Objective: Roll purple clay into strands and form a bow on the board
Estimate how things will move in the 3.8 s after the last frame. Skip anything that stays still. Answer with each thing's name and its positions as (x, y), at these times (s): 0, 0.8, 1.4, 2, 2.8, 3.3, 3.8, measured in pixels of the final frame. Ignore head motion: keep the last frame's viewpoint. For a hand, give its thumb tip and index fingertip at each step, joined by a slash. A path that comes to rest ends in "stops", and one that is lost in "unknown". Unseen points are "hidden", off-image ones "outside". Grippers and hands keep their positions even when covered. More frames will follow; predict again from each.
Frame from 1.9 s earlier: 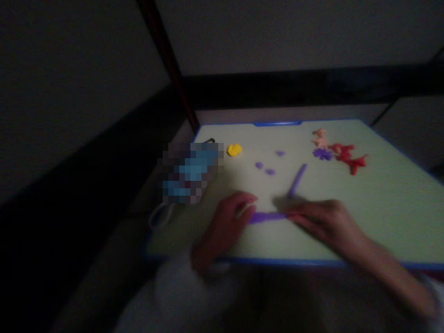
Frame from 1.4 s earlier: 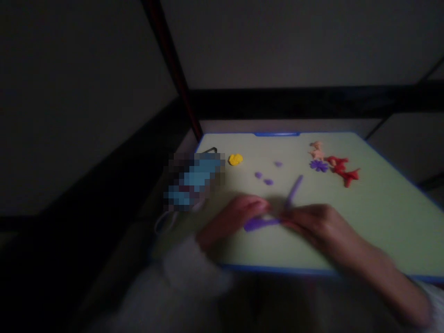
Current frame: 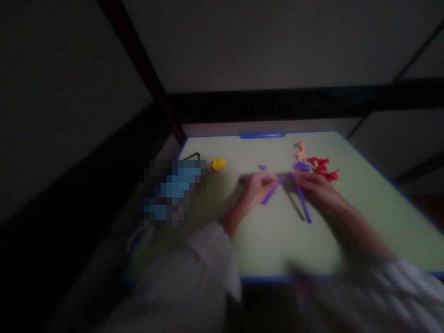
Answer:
long purple clay strand: (302, 199) (296, 204) stops
left hand: (277, 184)/(278, 184) (278, 185)/(280, 180) (273, 189)/(280, 182) (268, 189)/(274, 184) (260, 186)/(267, 184) (250, 177)/(255, 172) (239, 181)/(244, 177)
right hand: (292, 180)/(288, 181) (288, 187)/(289, 184) (290, 186)/(288, 182) (292, 188)/(285, 180) (292, 186)/(285, 179) (289, 189)/(282, 182) (287, 189)/(282, 181)

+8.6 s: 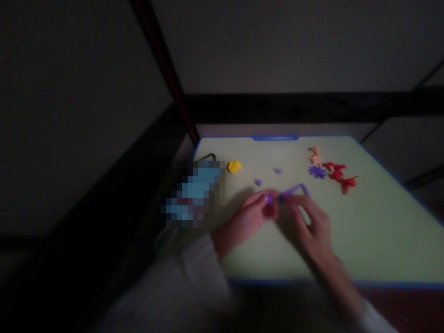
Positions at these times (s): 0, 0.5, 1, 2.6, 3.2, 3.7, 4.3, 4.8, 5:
purple clay piece: (268, 200) (270, 199) (279, 214) hidden hidden (300, 234) (277, 235) (280, 234) (282, 236)
left hand: (271, 196)/(273, 196) (268, 196)/(269, 197) (282, 219)/(285, 213) (275, 216)/(281, 195) unknown
right hand: (293, 207)/(284, 203) (290, 209)/(283, 204) (282, 220)/(277, 207) (304, 217)/(285, 184) (290, 277)/(262, 212) (321, 192)/(293, 173) (277, 241)/(273, 235) (279, 240)/(280, 223) (280, 239)/(286, 214)

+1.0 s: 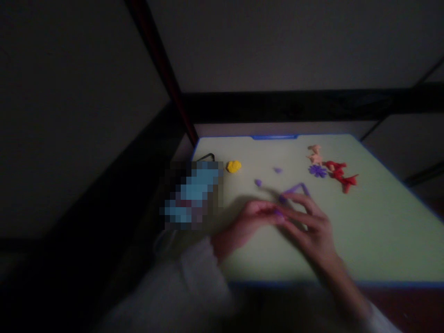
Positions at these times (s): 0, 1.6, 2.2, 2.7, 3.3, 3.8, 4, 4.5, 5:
purple clay piece: (279, 215) hidden hidden (301, 234) (277, 236) (281, 234) (283, 237) (278, 244) (276, 244)
left hand: (283, 220)/(285, 213) (276, 217)/(281, 195) unknown
right hand: (282, 220)/(277, 207) (305, 218)/(285, 183) (292, 280)/(262, 213) (322, 191)/(293, 172) (278, 242)/(274, 236) (279, 240)/(280, 223) (281, 240)/(286, 215) (280, 249)/(295, 216) (281, 250)/(294, 218)

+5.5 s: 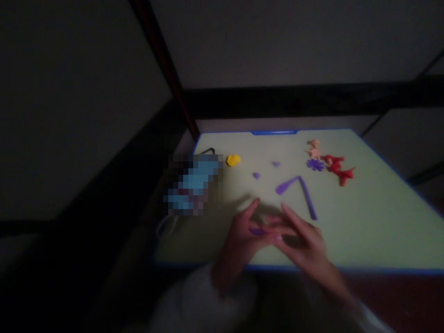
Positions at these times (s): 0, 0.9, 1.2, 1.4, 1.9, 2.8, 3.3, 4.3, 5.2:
purple clay piece: (264, 233) (271, 234) (271, 231) (266, 226) (264, 229) (281, 230) (278, 228) (275, 225) hidden
left hand: (282, 237)/(257, 202) (282, 238)/(257, 201) (278, 231)/(255, 201) (277, 230)/(251, 194) (280, 233)/(249, 197) (275, 229)/(255, 200) (275, 233)/(274, 224) (269, 220)/(266, 236) (280, 248)/(271, 214)
right hand: (274, 236)/(285, 204) (276, 237)/(282, 210) (274, 237)/(278, 208) (281, 231)/(291, 202) (281, 235)/(289, 210) (279, 236)/(294, 201) (283, 234)/(283, 222) (277, 229)/(271, 233) (287, 220)/(280, 206)

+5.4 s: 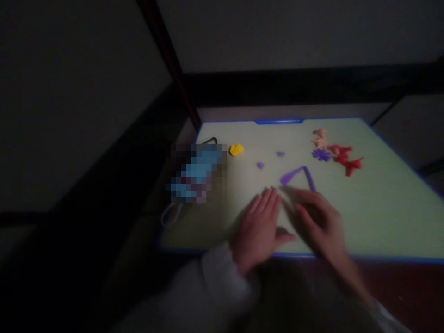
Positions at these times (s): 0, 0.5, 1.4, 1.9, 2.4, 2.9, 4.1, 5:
purple clay piece: hidden (259, 215) (265, 206) (268, 212) (270, 216) (268, 214) (267, 206) (266, 205)
left hand: (300, 236)/(284, 196) (296, 271)/(276, 217) (255, 207)/(256, 207) (266, 216)/(269, 209) (271, 221)/(272, 220) (267, 221)/(268, 210) (269, 207)/(268, 205) (289, 247)/(273, 205)
right hand: (300, 207)/(295, 196) (299, 206)/(294, 201) (274, 210)/(271, 211) (277, 219)/(273, 213) (276, 221)/(270, 216) (280, 220)/(275, 217) (276, 220)/(271, 217) (287, 211)/(281, 198)

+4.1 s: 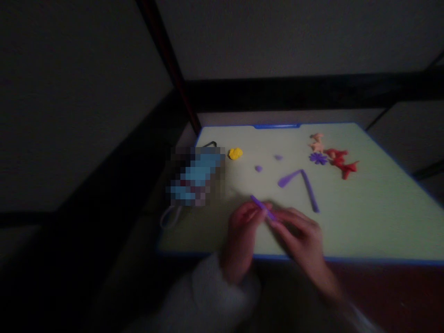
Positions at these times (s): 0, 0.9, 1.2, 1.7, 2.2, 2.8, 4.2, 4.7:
purple clay piece: (264, 209) (264, 208) (263, 208) (264, 203) (259, 215) (255, 209) (263, 214) (266, 212)
left hand: (266, 210)/(265, 208) (287, 250)/(270, 208) (287, 238)/(267, 199) (284, 225)/(266, 190) (266, 241)/(253, 203) (265, 240)/(250, 204) (253, 216)/(256, 213) (256, 214)/(257, 213)
right hand: (273, 223)/(268, 219) (284, 214)/(278, 201) (285, 213)/(280, 202) (285, 214)/(281, 203) (271, 229)/(266, 204) (261, 236)/(260, 203) (271, 220)/(266, 210) (271, 216)/(265, 214)

